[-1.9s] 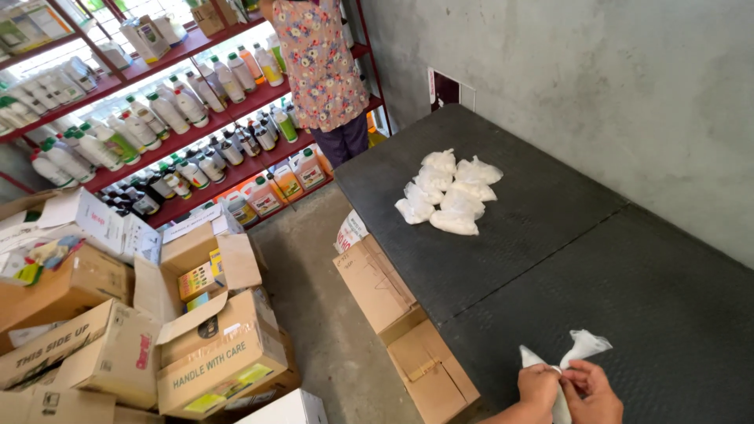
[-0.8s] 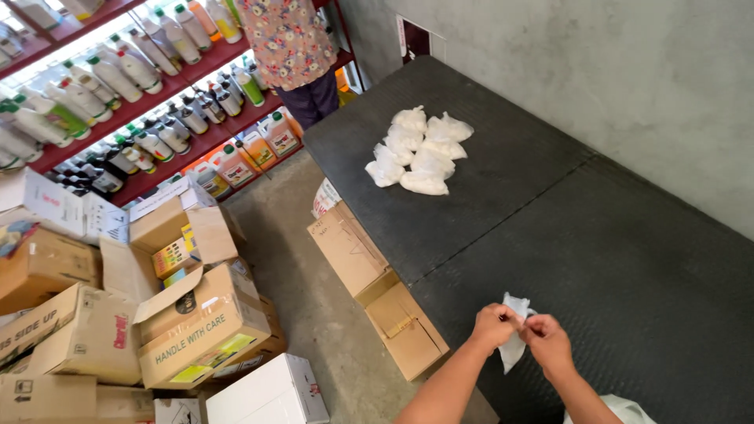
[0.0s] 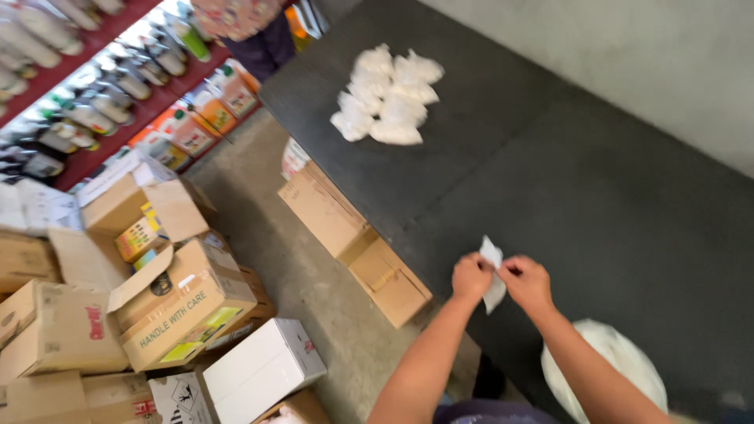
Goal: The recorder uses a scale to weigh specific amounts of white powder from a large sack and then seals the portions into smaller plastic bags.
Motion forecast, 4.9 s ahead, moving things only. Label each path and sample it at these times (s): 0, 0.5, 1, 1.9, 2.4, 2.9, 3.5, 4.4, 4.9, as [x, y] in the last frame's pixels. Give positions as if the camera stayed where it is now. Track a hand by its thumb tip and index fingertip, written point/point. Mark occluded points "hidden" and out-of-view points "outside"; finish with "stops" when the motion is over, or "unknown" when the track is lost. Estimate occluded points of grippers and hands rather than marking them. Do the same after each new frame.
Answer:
small knotted bag of white powder: [492, 280] [497, 268] [489, 266] [436, 229] [427, 208] [467, 148] [469, 117] [446, 94] [446, 94]
left hand: [490, 262]/[486, 263] [491, 274]/[488, 259] [477, 285]/[470, 257] [408, 227]/[404, 226] [395, 201]/[393, 200] [443, 140]/[441, 137] [449, 113]/[449, 110] [484, 134]/[484, 118] [497, 189]/[505, 174]
right hand: [501, 267]/[504, 265] [509, 257]/[507, 258] [521, 263]/[520, 256] [449, 224]/[451, 222] [435, 200]/[435, 198] [478, 137]/[480, 136] [479, 109]/[481, 104] [492, 140]/[504, 130] [481, 203]/[508, 179]

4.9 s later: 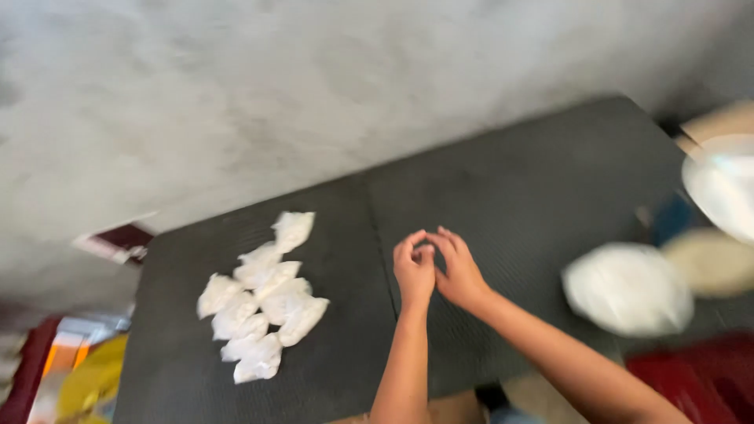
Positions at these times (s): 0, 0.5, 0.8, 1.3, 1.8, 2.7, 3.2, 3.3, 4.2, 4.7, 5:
thin translucent plastic bag: hidden hidden hidden hidden [723, 301] outside outside outside outside outside outside
left hand: [430, 248]/[424, 233] [531, 300]/[534, 283] [643, 305]/[648, 290] [631, 286]/[635, 286] [718, 287]/[713, 281] outside outside outside [747, 356]/[753, 346] outside outside
right hand: [432, 268]/[432, 235] [520, 312]/[536, 290] [620, 317]/[640, 292] [659, 330]/[653, 306] outside outside outside outside outside outside outside

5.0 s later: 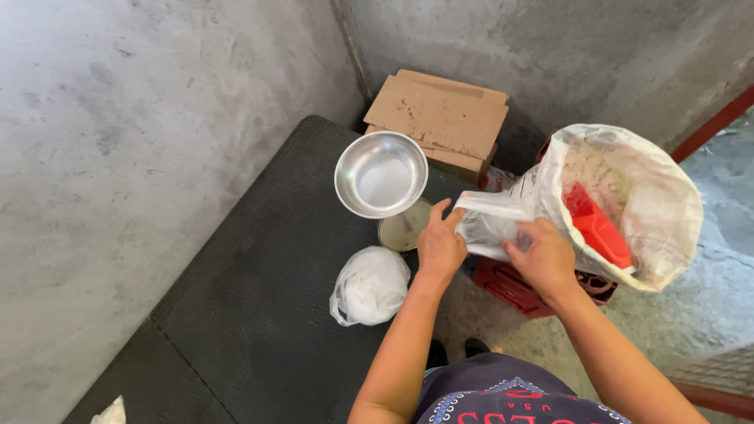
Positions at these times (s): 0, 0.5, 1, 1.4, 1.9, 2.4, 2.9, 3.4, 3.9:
thin translucent plastic bag: [492, 224] [436, 187] [379, 182] [379, 181] [380, 184] [393, 186] stops
red plastic scoop: [596, 227] [596, 227] [596, 227] [596, 227] [596, 227] [596, 227] [594, 219] [600, 233] [621, 194]
left hand: [454, 234]/[462, 212] [391, 209]/[405, 201] [346, 199]/[350, 182] [357, 201]/[356, 181] [373, 199]/[368, 178] [479, 202]/[483, 179] [572, 201]/[562, 177] [567, 215]/[551, 221] [561, 213]/[550, 218]
right hand: [506, 242]/[518, 227] [472, 184]/[456, 167] [410, 167]/[385, 154] [409, 178]/[384, 161] [406, 194]/[382, 175] [519, 223]/[513, 208] [600, 256]/[610, 244] [622, 237]/[628, 230] [635, 206]/[636, 206]

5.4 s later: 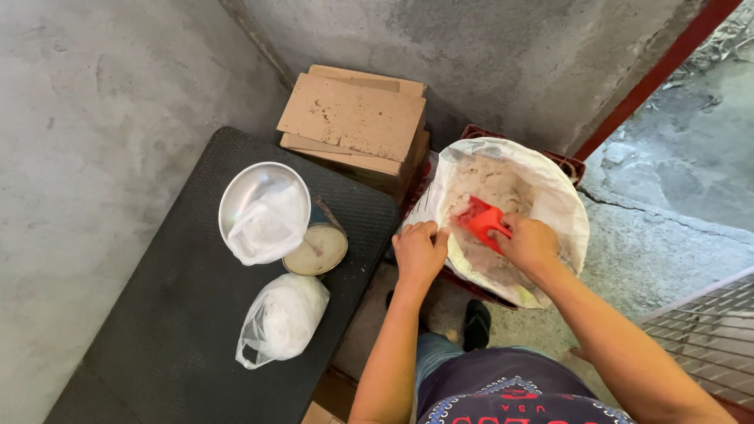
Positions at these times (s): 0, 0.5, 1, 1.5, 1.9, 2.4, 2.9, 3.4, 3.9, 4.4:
red plastic scoop: [484, 221] [502, 228] [411, 239] [281, 224] [267, 215] [315, 222] [513, 207] [504, 236] [487, 225] [495, 225]
left hand: [446, 231]/[436, 238] [436, 229]/[425, 240] [261, 264]/[251, 249] [243, 245]/[238, 220] [250, 247]/[244, 217] [238, 249]/[222, 221] [404, 238]/[398, 209] [456, 253]/[445, 225] [455, 254]/[440, 225] [450, 248]/[437, 221]
right hand: [490, 233]/[503, 227] [513, 242]/[529, 233] [434, 251]/[448, 235] [281, 233]/[289, 220] [269, 215]/[272, 212] [321, 229]/[339, 228] [529, 222]/[540, 224] [515, 253]/[524, 247] [496, 240]/[506, 234] [506, 238]/[518, 228]

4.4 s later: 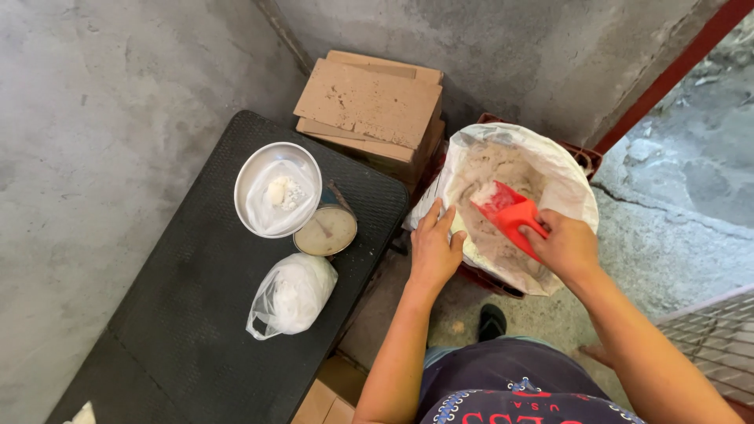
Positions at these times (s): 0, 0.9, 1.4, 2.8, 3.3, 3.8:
thin translucent plastic bag: [282, 194] [274, 194] [265, 197] [286, 198] stops
red plastic scoop: [511, 216] [294, 201] [279, 192] [514, 219] [495, 208] [485, 200]
left hand: [463, 235]/[452, 207] [280, 223]/[264, 204] [272, 227]/[256, 207] [462, 234]/[438, 205] [455, 232]/[439, 201] [452, 235]/[437, 203]
right hand: [522, 229]/[535, 220] [307, 206]/[316, 192] [297, 201]/[303, 190] [525, 235]/[534, 229] [508, 226]/[520, 221] [504, 219]/[504, 214]

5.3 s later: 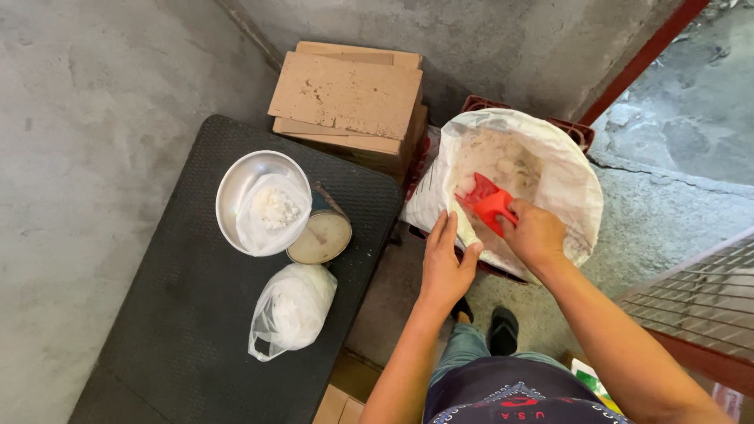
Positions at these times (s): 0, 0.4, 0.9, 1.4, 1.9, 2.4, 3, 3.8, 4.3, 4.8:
thin translucent plastic bag: [273, 212] [273, 212] [273, 212] [267, 215] [268, 201] [265, 197] [271, 199] stops
red plastic scoop: [489, 204] [493, 201] [523, 207] [379, 227] [255, 201] [241, 205] [538, 195] [517, 185] [505, 208] [494, 201]
left hand: [478, 246]/[452, 213] [483, 247]/[456, 213] [461, 250]/[426, 218] [283, 259]/[242, 245] [262, 229]/[240, 208] [258, 232]/[223, 211] [443, 225]/[413, 196] [470, 240]/[446, 209] [468, 239]/[446, 208] [474, 239]/[453, 208]
right hand: [500, 217]/[511, 211] [504, 215]/[515, 206] [546, 227]/[560, 217] [409, 233]/[419, 218] [272, 198]/[274, 194] [272, 207]/[278, 207] [561, 203]/[578, 189] [526, 202]/[539, 192] [517, 223]/[525, 216] [505, 213]/[516, 211]

